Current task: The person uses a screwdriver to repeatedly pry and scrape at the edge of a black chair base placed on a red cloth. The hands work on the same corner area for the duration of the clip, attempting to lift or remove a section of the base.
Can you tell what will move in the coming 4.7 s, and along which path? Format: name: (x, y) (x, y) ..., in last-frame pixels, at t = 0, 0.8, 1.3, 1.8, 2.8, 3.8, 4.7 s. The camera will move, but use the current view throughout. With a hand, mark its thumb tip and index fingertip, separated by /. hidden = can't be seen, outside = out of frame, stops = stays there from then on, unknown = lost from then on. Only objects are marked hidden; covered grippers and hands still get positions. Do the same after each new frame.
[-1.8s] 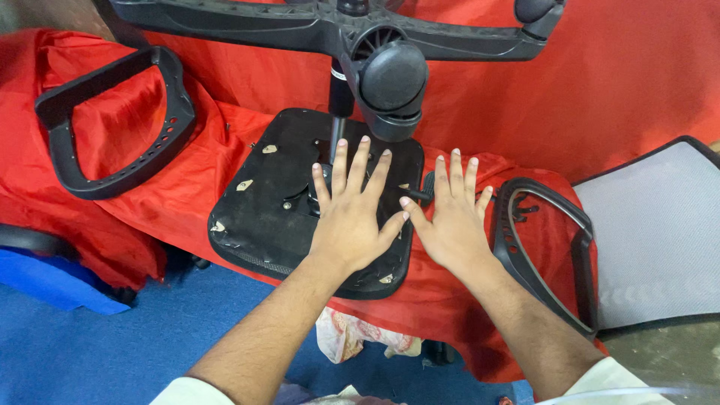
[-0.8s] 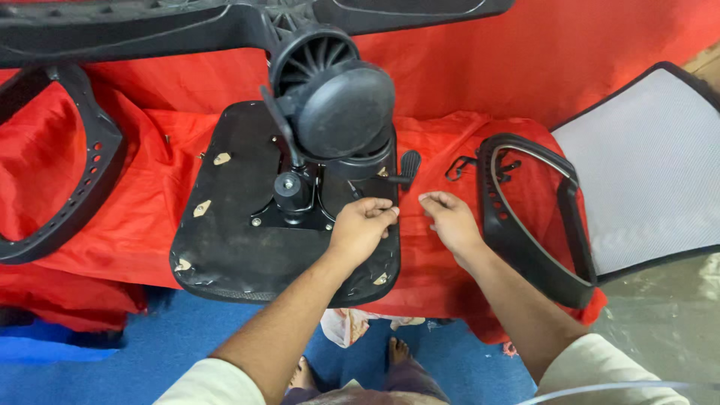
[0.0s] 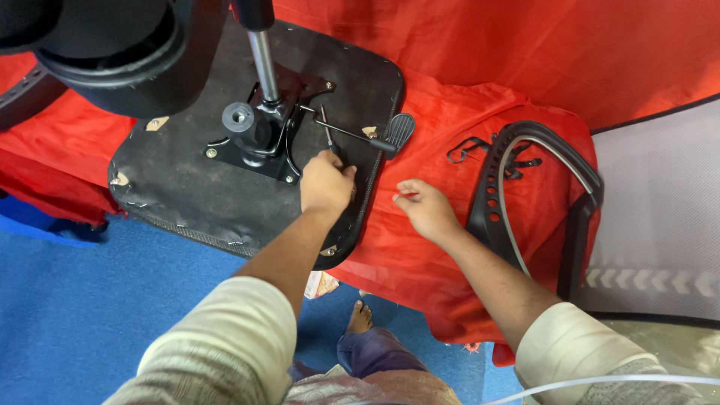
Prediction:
black-handled screwdriver: (333, 147) (352, 164) (373, 187) (394, 199) (382, 223) (364, 253) (316, 271)
left hand: (353, 168)/(339, 164) (370, 167)/(369, 181) (365, 184)/(369, 196) (324, 226)/(331, 215) (336, 242)/(342, 236) (339, 241)/(343, 234) (332, 244)/(339, 240)
right hand: (396, 199)/(398, 188) (366, 182)/(371, 183) (382, 184)/(381, 183) (422, 171)/(424, 186) (398, 190)/(403, 205) (393, 235)/(384, 219) (353, 257)/(372, 241)

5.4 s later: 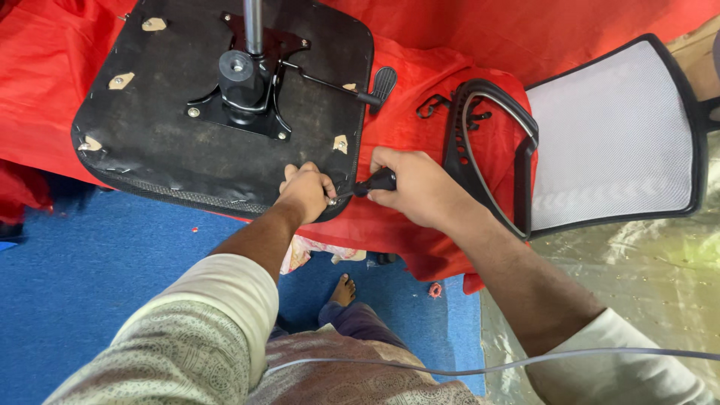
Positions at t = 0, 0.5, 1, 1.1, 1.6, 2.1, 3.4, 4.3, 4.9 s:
black-handled screwdriver: (366, 187) (362, 182) (362, 182) (358, 184) (350, 177) (354, 173) (361, 177) (365, 184) (360, 178)
right hand: (372, 198)/(378, 177) (354, 191)/(367, 152) (356, 193)/(366, 174) (355, 199)/(354, 178) (336, 188)/(351, 171) (338, 179)/(358, 171) (351, 184)/(373, 162) (367, 191)/(375, 144) (356, 192)/(352, 158)

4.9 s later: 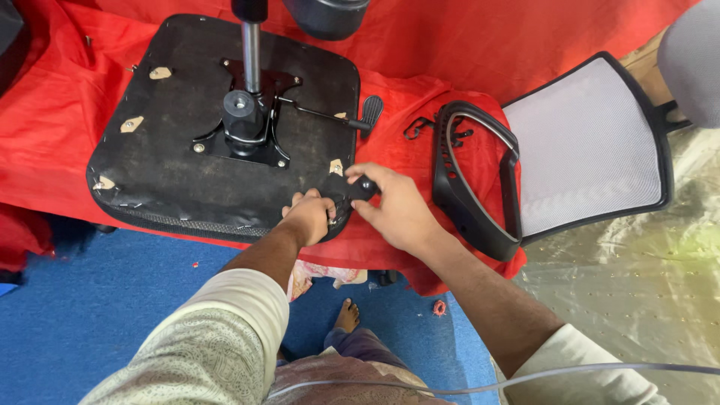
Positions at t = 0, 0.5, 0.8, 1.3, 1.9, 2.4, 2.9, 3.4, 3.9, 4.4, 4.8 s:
black-handled screwdriver: (357, 191) (352, 192) (348, 198) (347, 201) (343, 194) (366, 190) (378, 194) (379, 192) (379, 190) (379, 189) (373, 190)
right hand: (354, 205)/(348, 174) (343, 206)/(341, 169) (337, 213)/(337, 190) (340, 214)/(329, 186) (335, 207)/(328, 179) (358, 194)/(369, 169) (386, 188)/(397, 171) (385, 180)/(400, 171) (384, 175)/(399, 171) (384, 172)/(399, 171) (372, 173)/(392, 171)

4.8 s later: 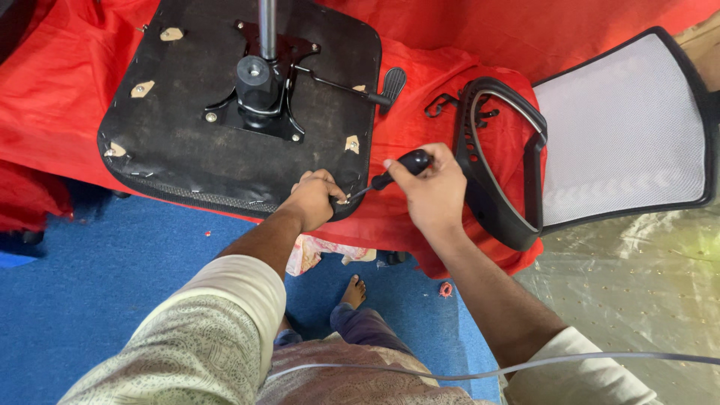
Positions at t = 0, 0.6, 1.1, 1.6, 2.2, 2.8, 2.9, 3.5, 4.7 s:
black-handled screwdriver: (388, 177) (372, 169) (372, 173) (371, 171) (373, 174) (374, 178) (376, 178) (372, 177) (363, 182)
right hand: (388, 159)/(410, 158) (362, 167)/(375, 151) (365, 183)/(365, 160) (362, 181)/(365, 141) (373, 180)/(377, 132) (375, 183)/(374, 145) (377, 181)/(370, 146) (373, 181)/(370, 148) (360, 192)/(351, 169)

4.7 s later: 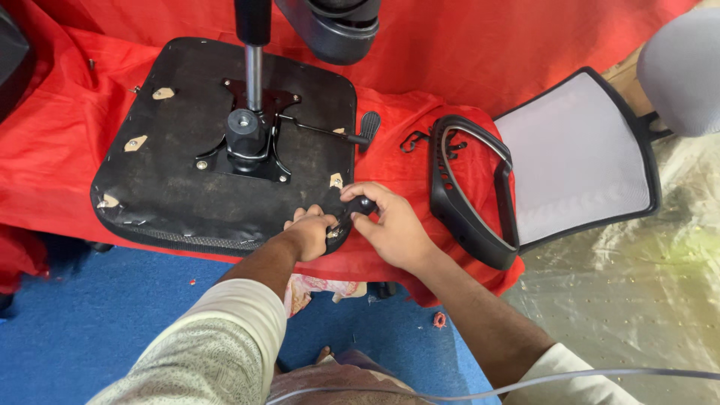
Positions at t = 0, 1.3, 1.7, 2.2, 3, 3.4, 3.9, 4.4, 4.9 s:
black-handled screwdriver: (354, 209) (374, 209) (374, 209) (373, 211) (367, 209) (364, 210) (367, 211) (364, 204) (362, 205)
right hand: (352, 219)/(343, 198) (381, 212)/(380, 190) (393, 220)/(383, 201) (390, 220)/(380, 202) (366, 213)/(365, 195) (368, 213)/(366, 198) (371, 220)/(361, 199) (362, 212)/(357, 181) (355, 216)/(354, 185)

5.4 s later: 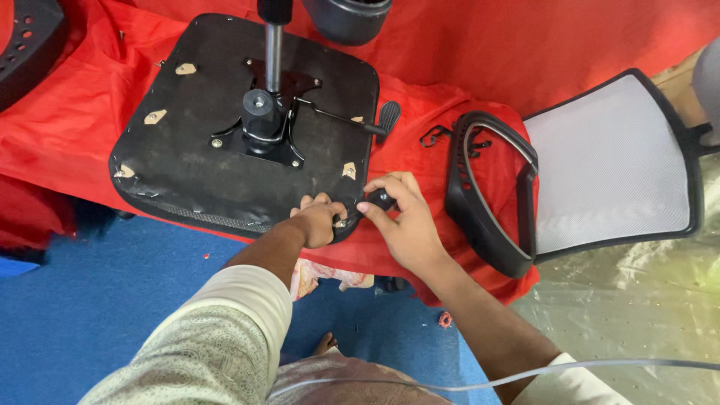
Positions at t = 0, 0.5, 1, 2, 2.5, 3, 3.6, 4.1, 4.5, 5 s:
right hand: (363, 209)/(366, 192) (370, 200)/(374, 185) (374, 203)/(373, 181) (374, 198)/(367, 165) (373, 196)/(369, 164) (368, 202)/(371, 162) (376, 197)/(378, 160) (365, 203)/(372, 171) (371, 200)/(381, 176) (366, 201)/(362, 166)

